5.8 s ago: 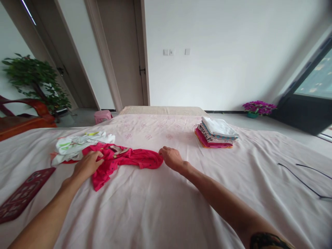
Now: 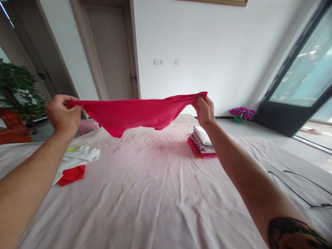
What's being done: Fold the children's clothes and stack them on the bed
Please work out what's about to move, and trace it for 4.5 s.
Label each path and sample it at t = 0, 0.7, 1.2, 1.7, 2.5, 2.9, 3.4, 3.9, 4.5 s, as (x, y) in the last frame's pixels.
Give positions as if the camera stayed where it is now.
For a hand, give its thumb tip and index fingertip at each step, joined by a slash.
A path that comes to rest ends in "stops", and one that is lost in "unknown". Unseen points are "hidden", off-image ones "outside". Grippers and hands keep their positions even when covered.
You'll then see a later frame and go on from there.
pink cartoon-print T-shirt: (143, 113) (146, 152) (147, 170) stops
left hand: (84, 106)/(75, 104) (91, 178)/(93, 177) unknown
right hand: (196, 98)/(193, 101) (194, 166)/(191, 166) (207, 192)/(201, 189) (190, 196)/(186, 197) (158, 171)/(155, 163) (172, 165)/(172, 155) (175, 165)/(174, 156) (180, 169)/(178, 159) (181, 167)/(180, 158)

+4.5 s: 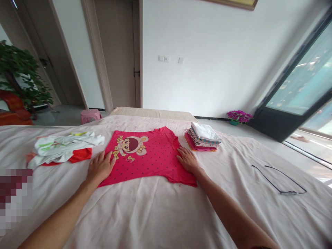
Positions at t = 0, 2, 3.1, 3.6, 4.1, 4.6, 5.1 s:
pink cartoon-print T-shirt: (146, 155) (147, 144) (144, 158) (144, 158) (142, 161) (142, 160) (141, 162)
left hand: (114, 159)/(111, 152) (113, 142)/(111, 140) (113, 165)/(115, 165) (121, 164)/(119, 153) (112, 141)/(114, 137) (110, 143)/(110, 142) (102, 158)/(103, 157)
right hand: (178, 156)/(178, 149) (180, 137)/(179, 136) (180, 159)/(175, 155) (170, 158)/(166, 148) (173, 135)/(173, 133) (175, 138)/(172, 137) (180, 152)/(176, 151)

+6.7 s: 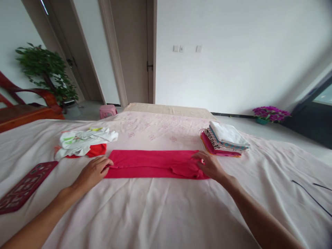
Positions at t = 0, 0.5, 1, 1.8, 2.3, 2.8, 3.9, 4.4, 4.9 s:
pink cartoon-print T-shirt: (154, 164) (151, 164) (155, 164) (155, 164) (151, 164) (153, 164) (172, 164) stops
left hand: (107, 167)/(112, 166) (108, 168)/(112, 167) (125, 156)/(130, 155) (133, 170)/(133, 157) (114, 160)/(108, 157) (123, 154)/(121, 154) (167, 157)/(168, 151) (154, 154)/(152, 145) (150, 155)/(146, 148)
right hand: (199, 161)/(192, 158) (206, 174)/(197, 176) (195, 154)/(188, 148) (188, 164)/(187, 153) (188, 164)/(187, 153) (188, 164)/(188, 153) (188, 164)/(188, 154) (206, 153)/(197, 150) (210, 152)/(202, 153)

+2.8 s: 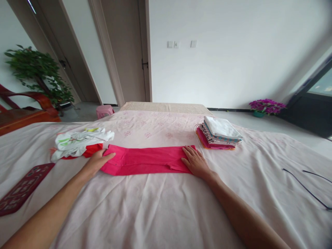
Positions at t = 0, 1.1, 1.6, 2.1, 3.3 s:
pink cartoon-print T-shirt: (149, 160) (168, 159) (171, 160) (169, 160) (149, 160)
left hand: (119, 152)/(117, 152) (161, 152)/(163, 147) (149, 150)/(148, 142) (146, 152)/(141, 145) (146, 159)/(145, 155)
right hand: (183, 159)/(183, 148) (183, 158)/(183, 149) (200, 147)/(192, 145) (204, 146)/(197, 147) (198, 153)/(194, 150)

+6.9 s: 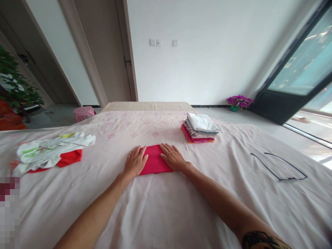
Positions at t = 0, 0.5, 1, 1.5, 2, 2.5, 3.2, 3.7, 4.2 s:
left hand: (146, 156)/(145, 147) (144, 160)/(148, 155) (157, 173)/(158, 165) (154, 166)/(154, 167) (156, 171)/(155, 168) (155, 169)/(154, 170) (153, 167)/(156, 161) stops
right hand: (162, 155)/(160, 146) (175, 153)/(172, 151) (168, 162)/(166, 155) (162, 172)/(162, 163) (162, 168)/(162, 167) (164, 168)/(161, 167) (167, 151)/(164, 148) (162, 147)/(162, 146) (163, 144)/(162, 145)

